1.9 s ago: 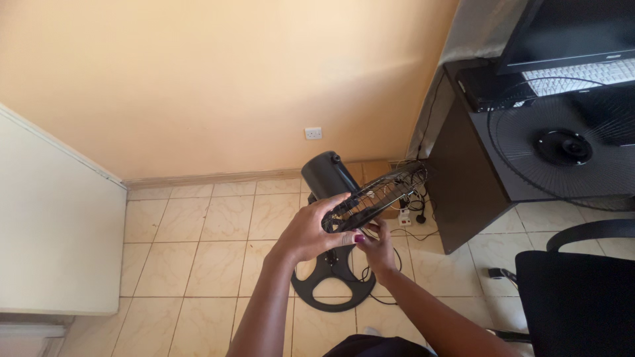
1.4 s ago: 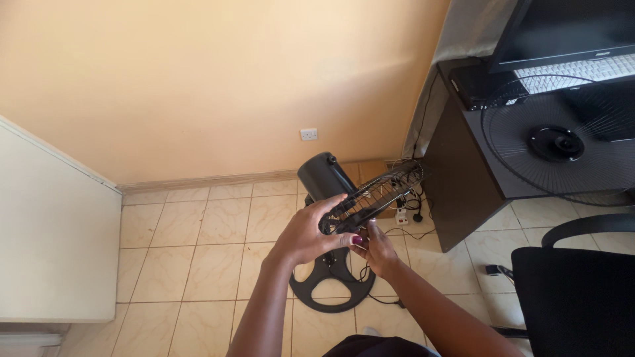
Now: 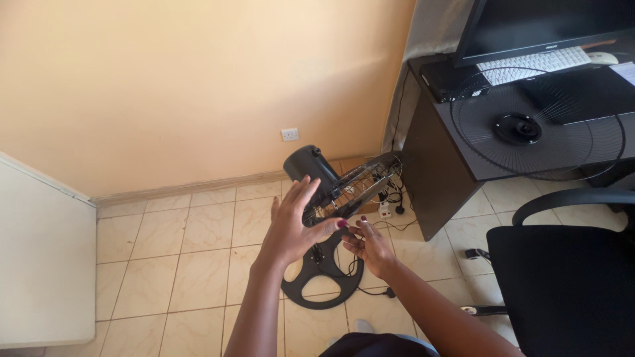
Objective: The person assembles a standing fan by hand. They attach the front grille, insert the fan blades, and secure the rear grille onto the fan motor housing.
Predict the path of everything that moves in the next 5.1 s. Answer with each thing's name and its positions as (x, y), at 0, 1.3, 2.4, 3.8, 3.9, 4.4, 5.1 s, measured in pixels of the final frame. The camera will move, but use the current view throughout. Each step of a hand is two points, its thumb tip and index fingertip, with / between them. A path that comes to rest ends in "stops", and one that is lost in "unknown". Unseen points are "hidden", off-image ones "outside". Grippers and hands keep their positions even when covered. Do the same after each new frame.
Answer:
dark grey fan blade assembly: (342, 213) (329, 227) stops
round black blade cap: (525, 128) (525, 128) (477, 139) (468, 158) (465, 165) (430, 196) (375, 229)
left hand: (344, 226)/(316, 180) (395, 210)/(400, 198) (454, 161)/(448, 159) (452, 168)/(440, 161) (453, 169)/(448, 167) (426, 200)/(426, 195) (379, 239)/(367, 219)
right hand: (364, 221)/(356, 224) (447, 203)/(440, 201) (471, 157)/(474, 136) (472, 167)/(464, 149) (467, 176)/(458, 155) (429, 212)/(443, 192) (377, 238)/(380, 228)

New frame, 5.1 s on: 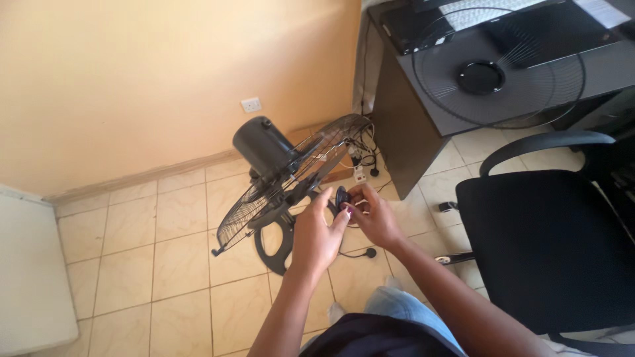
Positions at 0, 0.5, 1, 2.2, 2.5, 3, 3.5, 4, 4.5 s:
black standing fan with rear grille: (280, 177) (280, 177) (282, 170) (255, 182) (252, 188) (249, 178) (246, 171) (250, 174) (255, 176)
round black blade cap: (342, 199) (322, 198) (318, 197) (260, 212) (256, 219) (253, 205) (260, 198) (261, 205) (270, 220)
left hand: (346, 210)/(331, 190) (308, 193)/(274, 149) (285, 180)/(271, 158) (223, 148)/(224, 161) (214, 150)/(218, 160) (199, 150)/(202, 154) (204, 139)/(207, 153) (227, 145)/(226, 158) (230, 146)/(231, 159)
right hand: (347, 208)/(350, 198) (324, 208)/(327, 202) (317, 211)/(317, 207) (297, 211)/(302, 204) (299, 211)/(305, 204) (300, 205)/(306, 195) (302, 203)/(306, 199) (311, 205)/(311, 195) (311, 203)/(309, 202)

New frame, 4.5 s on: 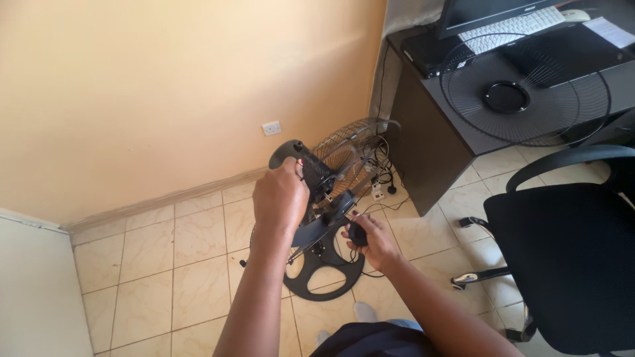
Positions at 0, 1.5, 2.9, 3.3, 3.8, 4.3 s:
black standing fan with rear grille: (317, 190) (301, 178) (295, 176) stops
dark grey fan blade assembly: (339, 207) (339, 207) (316, 186) stops
round black blade cap: (356, 233) (327, 189) (325, 184) stops
left hand: (298, 161)/(295, 175) (236, 158)/(247, 166) (228, 160)/(241, 167) (226, 158)/(240, 165) stops
right hand: (358, 216)/(354, 216) (309, 208)/(337, 164) (321, 209)/(313, 169) (307, 208)/(328, 163) (308, 210)/(321, 161) (303, 186)/(333, 189)

